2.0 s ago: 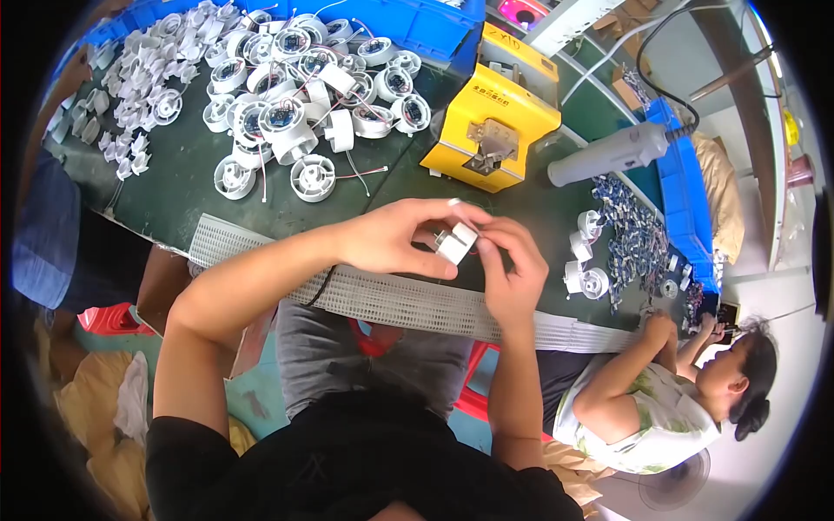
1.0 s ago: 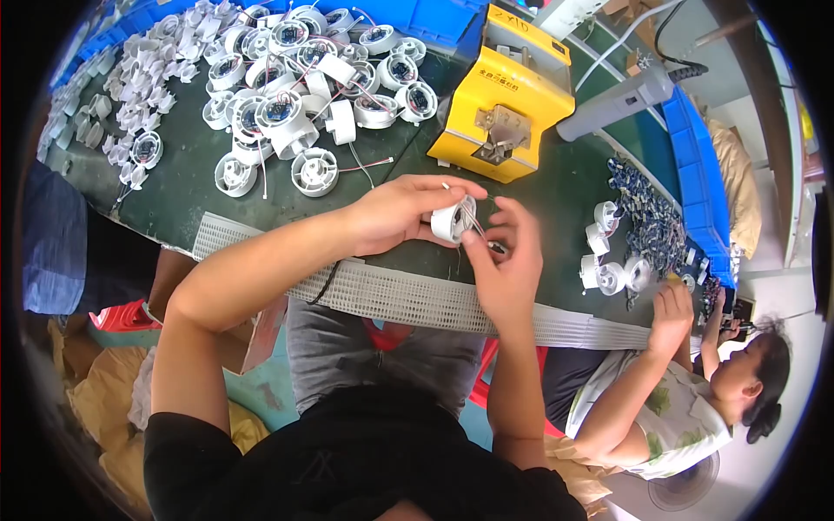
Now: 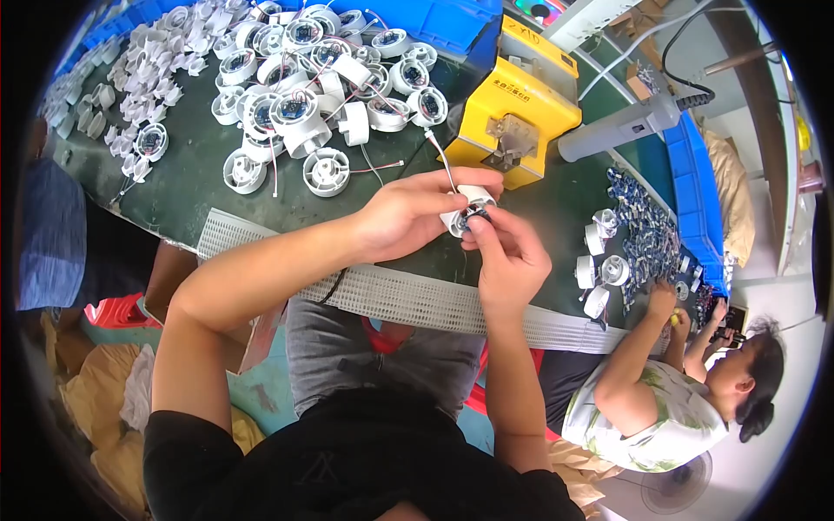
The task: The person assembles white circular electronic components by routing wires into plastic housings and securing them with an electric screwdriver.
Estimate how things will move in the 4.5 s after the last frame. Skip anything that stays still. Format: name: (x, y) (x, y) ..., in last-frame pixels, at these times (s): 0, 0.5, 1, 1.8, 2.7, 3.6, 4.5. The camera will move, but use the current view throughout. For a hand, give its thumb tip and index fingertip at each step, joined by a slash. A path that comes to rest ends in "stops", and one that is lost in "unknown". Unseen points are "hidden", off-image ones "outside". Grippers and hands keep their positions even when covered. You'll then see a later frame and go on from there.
gray electric screwdriver: (622, 128) (622, 128) (636, 118) (593, 188) (623, 130) stops
white round housing with wires: (597, 302) (597, 302) (597, 302) (597, 302) (605, 300) (463, 230) (465, 226)
left hand: (463, 195)/(498, 184) (468, 230)/(484, 204) (458, 214)/(467, 202) (456, 206)/(467, 200) (384, 128)/(420, 63) (475, 216)/(485, 216) (478, 209)/(493, 200)
right hand: (474, 220)/(486, 205) (528, 189)/(568, 176) (594, 91)/(619, 85) (536, 163)/(561, 140) (587, 292)/(614, 284) (494, 257)/(490, 245) (482, 246)/(479, 248)

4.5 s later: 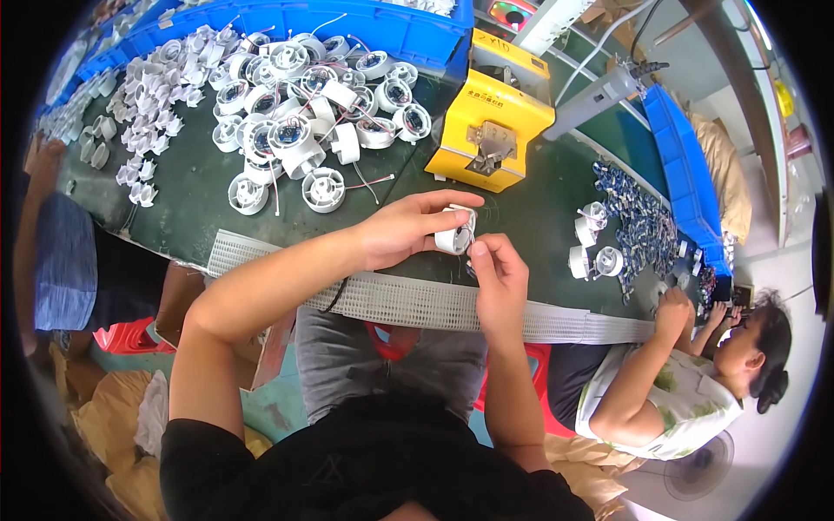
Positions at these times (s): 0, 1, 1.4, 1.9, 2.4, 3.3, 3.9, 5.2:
gray electric screwdriver: (593, 100) (593, 100) (593, 100) (603, 117) (583, 110) (533, 162) (594, 126) (594, 126)
white round housing with wires: (455, 229) (457, 218) (464, 222) (440, 224) (437, 215) (437, 214) hidden hidden
white round housing with wires: hidden (545, 179) (545, 179) (545, 179) hidden hidden (545, 177) (453, 236)
left hand: (465, 212)/(480, 203) (454, 202)/(480, 186) (462, 217)/(488, 187) (449, 220)/(455, 208) (443, 210)/(454, 201) (445, 206)/(456, 203) (365, 137)/(379, 74) (458, 212)/(482, 215)
right hand: (473, 247)/(471, 249) (490, 221)/(480, 201) (466, 226)/(491, 202) (561, 129)/(596, 121) (525, 108)/(561, 90) (476, 165)/(514, 135) (537, 177)/(552, 153) (473, 243)/(468, 253)

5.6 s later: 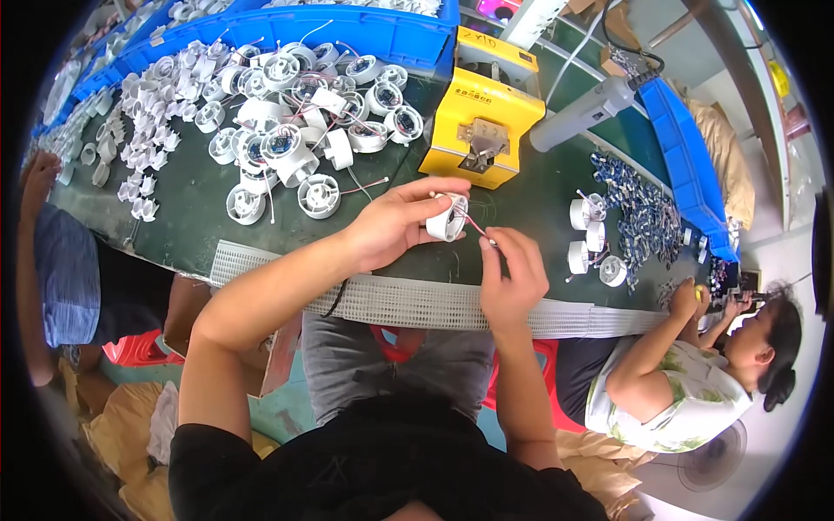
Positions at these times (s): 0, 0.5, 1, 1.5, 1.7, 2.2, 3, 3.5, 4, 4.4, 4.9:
gray electric screwdriver: (582, 113) (582, 113) (582, 113) (577, 105) (607, 100) (552, 147) (511, 147) (591, 141) stops
white round housing with wires: hidden hidden hidden hidden hidden hidden (527, 212) (541, 218) (458, 240) (449, 239) (447, 235)
left hand: (445, 196)/(465, 184) (434, 206)/(462, 159) (443, 215)/(476, 175) (445, 226)/(449, 208) (444, 218)/(456, 202) (440, 207)/(451, 197) (442, 203)/(452, 198) (370, 148)/(381, 88) (455, 226)/(480, 215) (450, 211)/(471, 215) (457, 207)/(467, 220)
right hand: (486, 241)/(493, 226) (467, 228)/(470, 210) (454, 228)/(479, 204) (545, 120)/(571, 112) (568, 93)/(591, 78) (514, 139)/(540, 111) (464, 159)/(485, 131) (523, 222)/(553, 193) (505, 249)/(513, 237) (489, 234)/(476, 230) (461, 252)/(469, 255)

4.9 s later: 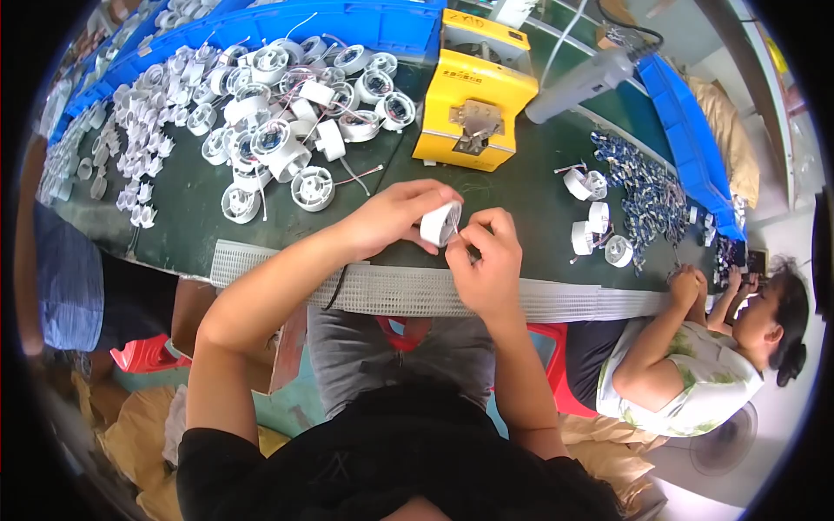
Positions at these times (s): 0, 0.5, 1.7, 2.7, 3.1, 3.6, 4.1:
gray electric screwdriver: (581, 83) (581, 83) (581, 83) (592, 76) (574, 125) (547, 150) (570, 92)
white round housing with wires: (440, 221) (442, 205) (440, 225) (432, 214) (429, 207) (425, 207) (395, 170)
left hand: (448, 192)/(461, 206) (434, 189)/(457, 180) (447, 230)/(464, 202) (436, 213)/(448, 198) (434, 207)/(442, 191) (432, 203)/(439, 192) (391, 168)/(401, 143)
right hand: (457, 239)/(464, 241) (475, 227)/(472, 214) (443, 213)/(455, 201) (525, 61)/(562, 43) (496, 116)/(536, 86) (469, 149)/(506, 115) (496, 169)/(517, 128)

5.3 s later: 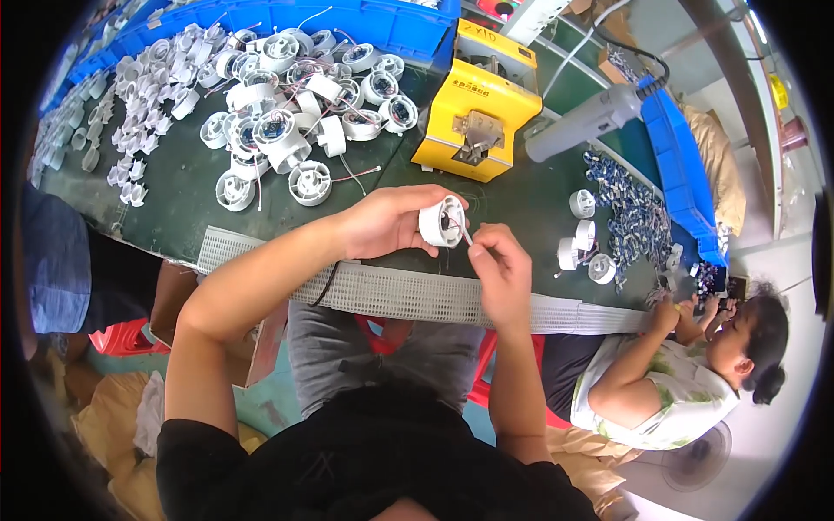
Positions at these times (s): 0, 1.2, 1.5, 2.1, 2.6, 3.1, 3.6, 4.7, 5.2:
gray electric screwdriver: (585, 122) (585, 122) (585, 122) (585, 122) (595, 99) (561, 164) (546, 163) (565, 169) (662, 123)
white round housing with wires: (442, 221) (442, 198) (440, 205) (436, 219) (428, 213) stops
left hand: (439, 190)/(466, 207) (426, 181)/(459, 160) (429, 192)/(467, 168) (441, 222)/(452, 200) (432, 208)/(443, 198) (434, 202)/(445, 192) stops
right hand: (472, 245)/(475, 246) (453, 215)/(461, 194) (445, 217)/(456, 197) (516, 166)/(558, 153) (532, 83)/(562, 74) (492, 148)/(528, 124) (479, 155)/(516, 128) (500, 150)/(529, 126) (610, 75)/(635, 74)

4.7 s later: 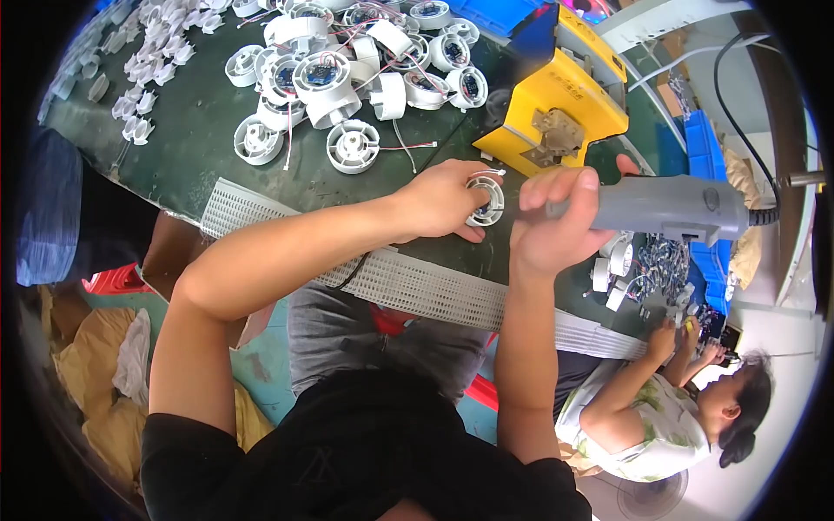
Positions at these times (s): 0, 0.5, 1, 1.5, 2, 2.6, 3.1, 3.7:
gray electric screwdriver: (641, 206) (738, 188) (671, 153) (632, 195) (626, 191) (667, 163) stops
white round housing with wires: (482, 201) (476, 200) (477, 198) (478, 197) (479, 196) (401, 60) hidden hidden
white round housing with wires: hidden hidden hidden hidden hidden hidden (497, 247) (490, 222)
left hand: (487, 193)/(496, 190) (482, 194)/(491, 185) (487, 191)/(495, 183) (484, 191)/(495, 184) (487, 192)/(497, 190) (432, 96)/(408, 25) (513, 245)/(526, 235) (504, 186)/(524, 205)
right hand: (588, 168)/(615, 147) (714, 130)/(727, 132) (617, 120)/(643, 109) (576, 159)/(607, 140) (566, 158)/(598, 140) (561, 221)/(602, 190) (511, 288)/(555, 280) (506, 252)/(498, 257)

